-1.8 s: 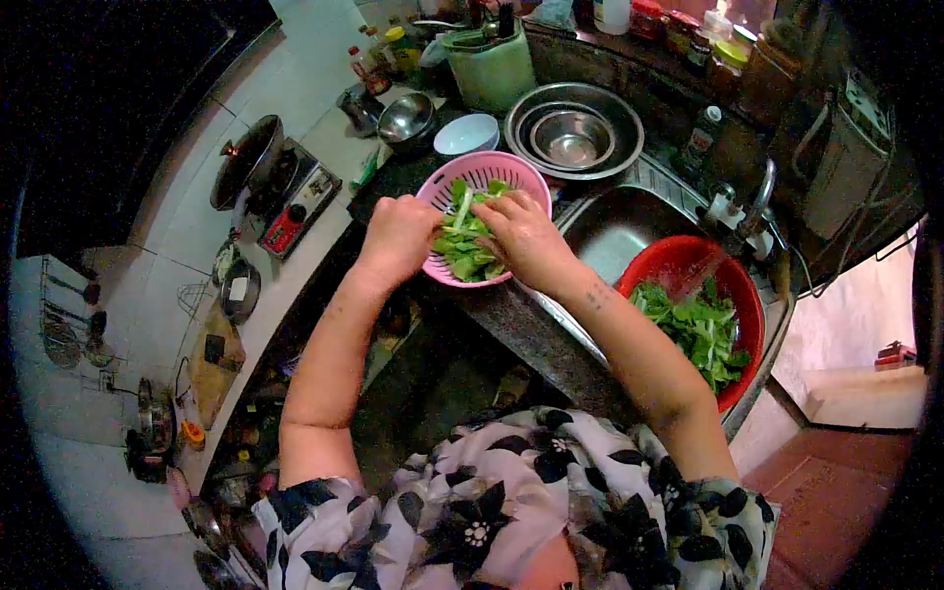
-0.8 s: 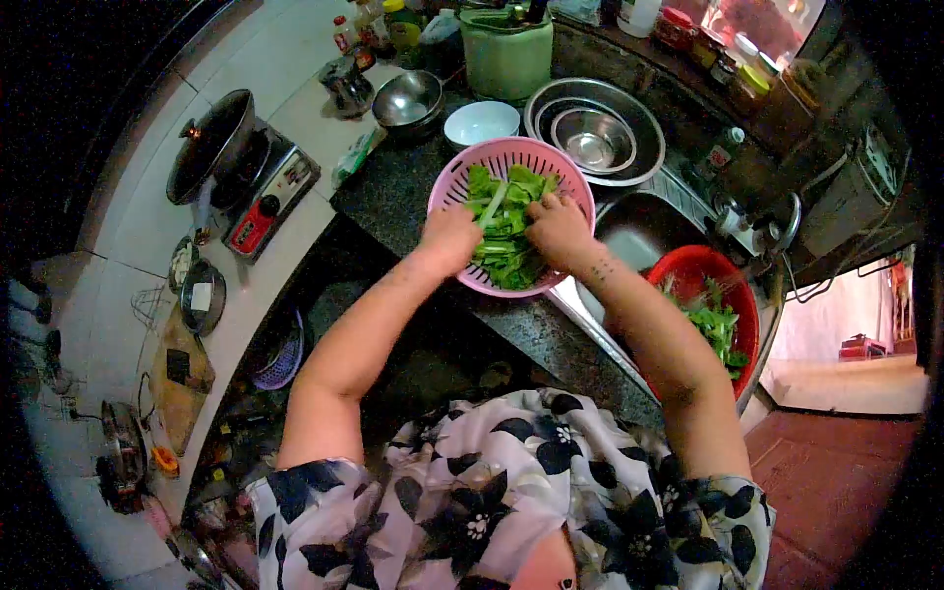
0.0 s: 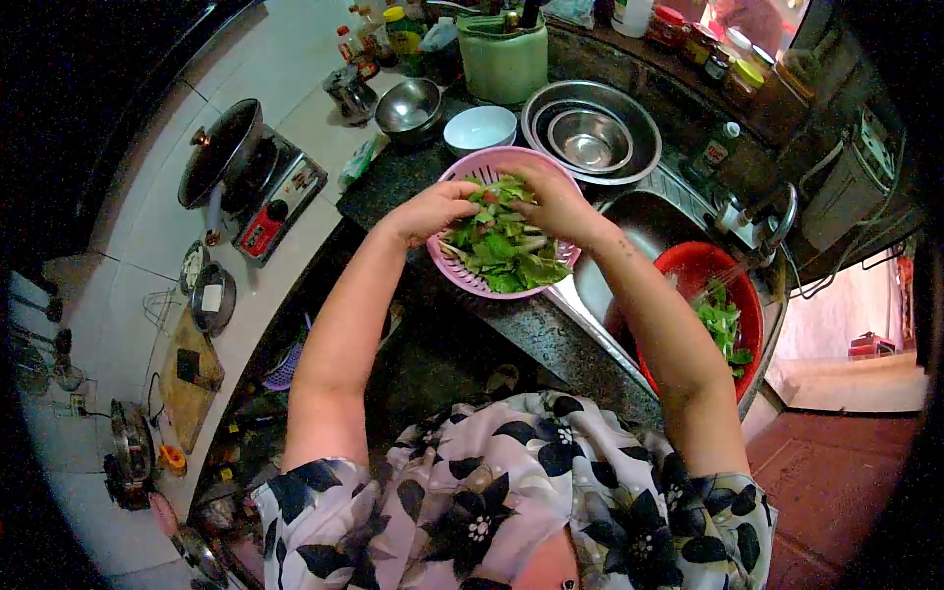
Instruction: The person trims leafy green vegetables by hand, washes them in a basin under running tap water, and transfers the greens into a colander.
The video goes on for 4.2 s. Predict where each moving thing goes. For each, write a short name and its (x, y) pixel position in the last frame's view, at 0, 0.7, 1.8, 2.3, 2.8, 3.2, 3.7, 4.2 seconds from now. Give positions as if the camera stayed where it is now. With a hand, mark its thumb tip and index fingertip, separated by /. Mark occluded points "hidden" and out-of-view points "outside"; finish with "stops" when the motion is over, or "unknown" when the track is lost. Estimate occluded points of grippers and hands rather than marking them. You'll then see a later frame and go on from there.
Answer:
leafy green vegetables: (503, 236) (506, 237) (504, 238) (503, 240) (490, 234) (490, 210) stops
leafy green vegetables: (720, 324) (720, 324) (720, 324) (720, 324) (720, 324) (720, 324) (699, 332) (706, 330)
left hand: (479, 210)/(495, 202) (493, 217)/(485, 197) (499, 215)/(503, 200) (500, 202)/(501, 204) (471, 226)/(471, 184) (618, 275)/(623, 270) (693, 373)/(709, 342) (709, 358)/(713, 337)
right hand: (519, 201)/(499, 166) (527, 216)/(522, 204) (518, 237)/(514, 225) (507, 198)/(503, 194) (529, 215)/(522, 196) (766, 281)/(770, 271) (764, 254)/(781, 250) (729, 300)/(738, 291)

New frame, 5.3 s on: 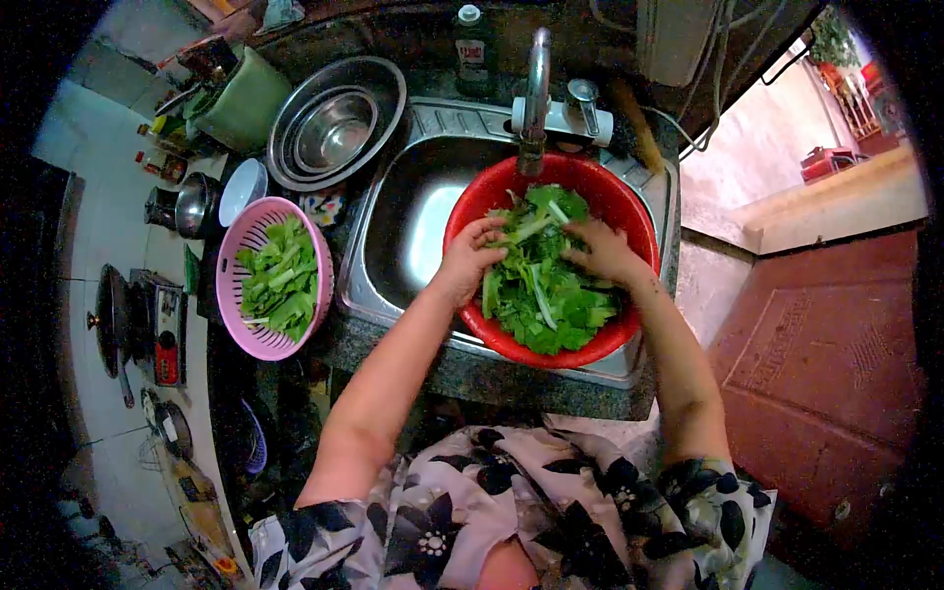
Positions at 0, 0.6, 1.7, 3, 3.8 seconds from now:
left hand: (505, 252)/(505, 221) (534, 251)/(534, 210) (486, 224)/(493, 209) (519, 250)/(511, 230) (486, 217)/(495, 199)
right hand: (574, 263)/(568, 221) (593, 242)/(584, 230) (554, 297)/(557, 281) (555, 238)/(556, 231) (610, 211)/(600, 210)

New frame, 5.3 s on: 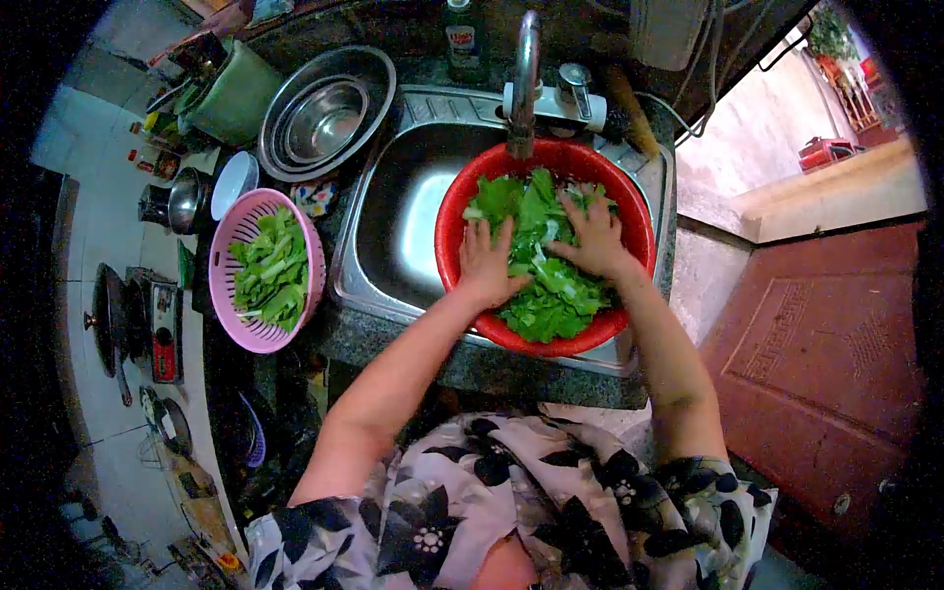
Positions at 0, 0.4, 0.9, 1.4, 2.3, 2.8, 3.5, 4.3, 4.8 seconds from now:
leafy green vegetables: (543, 254) (540, 256) (535, 258) (538, 259) (540, 241) (541, 259) (539, 263) (537, 259) (561, 245)
bunch of leafy greens: hidden hidden hidden hidden hidden hidden hidden (529, 212) (585, 212)
left hand: (521, 276)/(505, 218) (522, 279)/(518, 237) (528, 195)/(525, 187) (496, 253)/(517, 232) (527, 198)/(533, 181) (497, 253)/(503, 247) (503, 221)/(509, 213) (542, 232)/(545, 200) (572, 254)/(573, 190)
right hand: (559, 244)/(565, 192) (558, 253)/(563, 216) (539, 192)/(540, 186) (562, 253)/(552, 217) (562, 212)/(554, 174) (555, 244)/(544, 214) (555, 235)/(537, 210) (533, 250)/(543, 178) (583, 270)/(593, 198)

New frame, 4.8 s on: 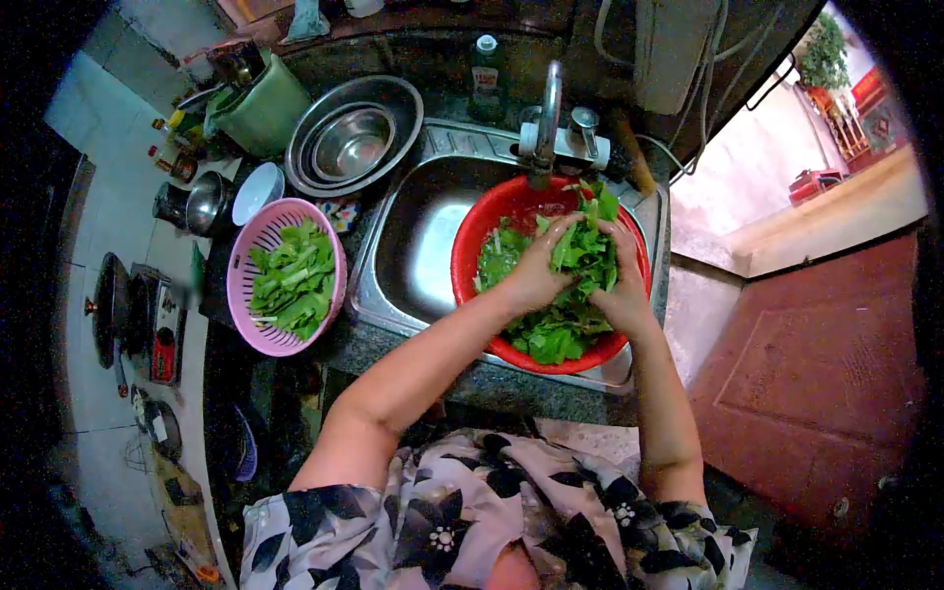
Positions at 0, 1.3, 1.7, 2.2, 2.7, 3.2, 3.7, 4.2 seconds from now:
leafy green vegetables: (568, 268) (443, 262) stops
bunch of leafy greens: (587, 243) (340, 263) (273, 222) stops
smartphone: hidden hidden hidden hidden (492, 575) (497, 554) (505, 549) (508, 549)
left hand: (579, 274)/(581, 218) (221, 270)/(229, 261) (336, 309)/(349, 307) (443, 258)/(456, 244) (463, 323)/(472, 320) (486, 380)/(494, 379) (496, 407)/(503, 406) (497, 407)/(503, 406)
right hand: (589, 287)/(600, 223) (270, 259)/(261, 249) (454, 295)/(446, 284) (462, 383)/(463, 358) (410, 447)/(411, 449) (482, 538)/(492, 546) (488, 531)/(498, 555) (496, 530)/(506, 551)

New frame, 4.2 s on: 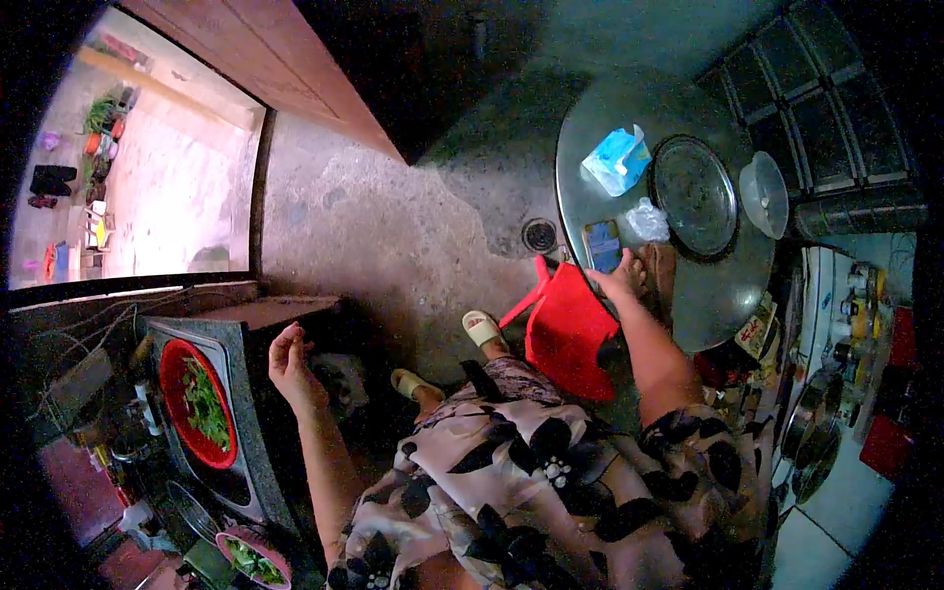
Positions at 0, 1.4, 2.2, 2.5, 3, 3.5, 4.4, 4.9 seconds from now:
leafy green vegetables: (205, 404) (205, 404) (207, 389) (207, 390) (187, 402) (215, 394) (180, 403) (198, 395)
smartphone: (603, 246) (603, 255) (481, 331) (481, 331) hidden hidden hidden hidden
left hand: (295, 335)/(292, 327) (253, 363)/(248, 355) (209, 428)/(190, 420) (231, 423)/(213, 407) (185, 426)/(170, 422) (182, 436)/(180, 434) (160, 429)/(158, 420) (179, 408)/(178, 405)
right hand: (586, 270)/(625, 246) (583, 272)/(609, 258) (250, 427)/(243, 420) (253, 433)/(246, 426) (169, 394)/(168, 390) (201, 389)/(196, 380) (155, 405)/(151, 396) (175, 400)/(174, 392)

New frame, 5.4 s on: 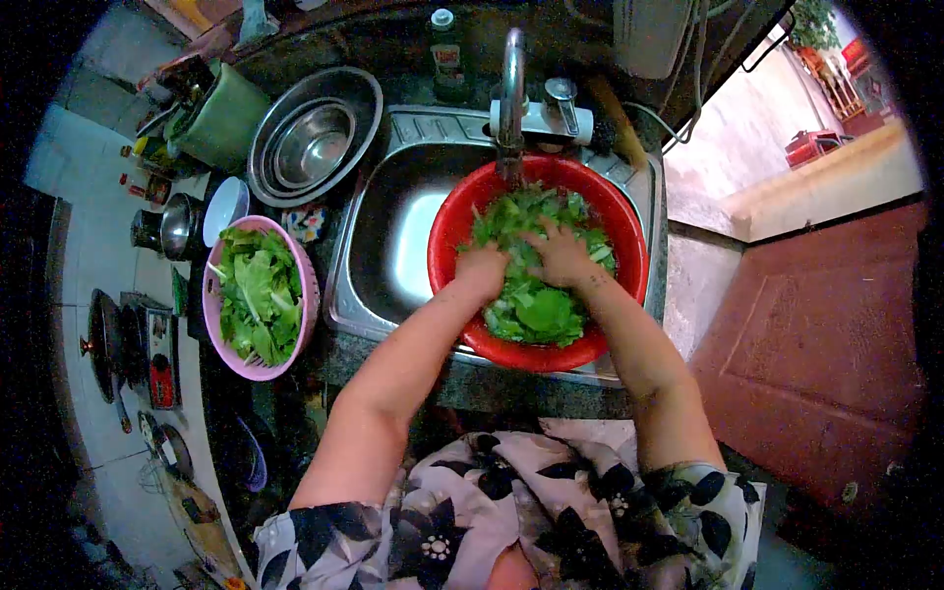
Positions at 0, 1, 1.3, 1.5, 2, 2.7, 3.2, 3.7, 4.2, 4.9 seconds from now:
leafy green vegetables: (537, 268) (541, 271) (538, 272) (539, 267) (551, 261) (494, 297) (494, 297) (494, 297) (494, 297) (510, 257)
bunch of leafy greens: hidden hidden hidden hidden (568, 225) (490, 121) (261, 280) (264, 286) stops
left hand: (493, 273)/(499, 257) (496, 242)/(504, 221) (500, 257)/(508, 226) (517, 247)/(499, 188) (553, 255)/(557, 207) (413, 223)/(376, 123) (233, 334)/(204, 274) (256, 340)/(241, 289) (263, 272)/(277, 243) (489, 232)/(491, 212)
right hand: (535, 269)/(529, 224) (542, 270)/(520, 235) (568, 269)/(543, 230) (577, 258)/(594, 197) (563, 269)/(584, 206) (463, 256)/(414, 102) (256, 319)/(227, 267) (242, 308)/(225, 287) (538, 247)/(534, 233) (533, 251)/(529, 204)

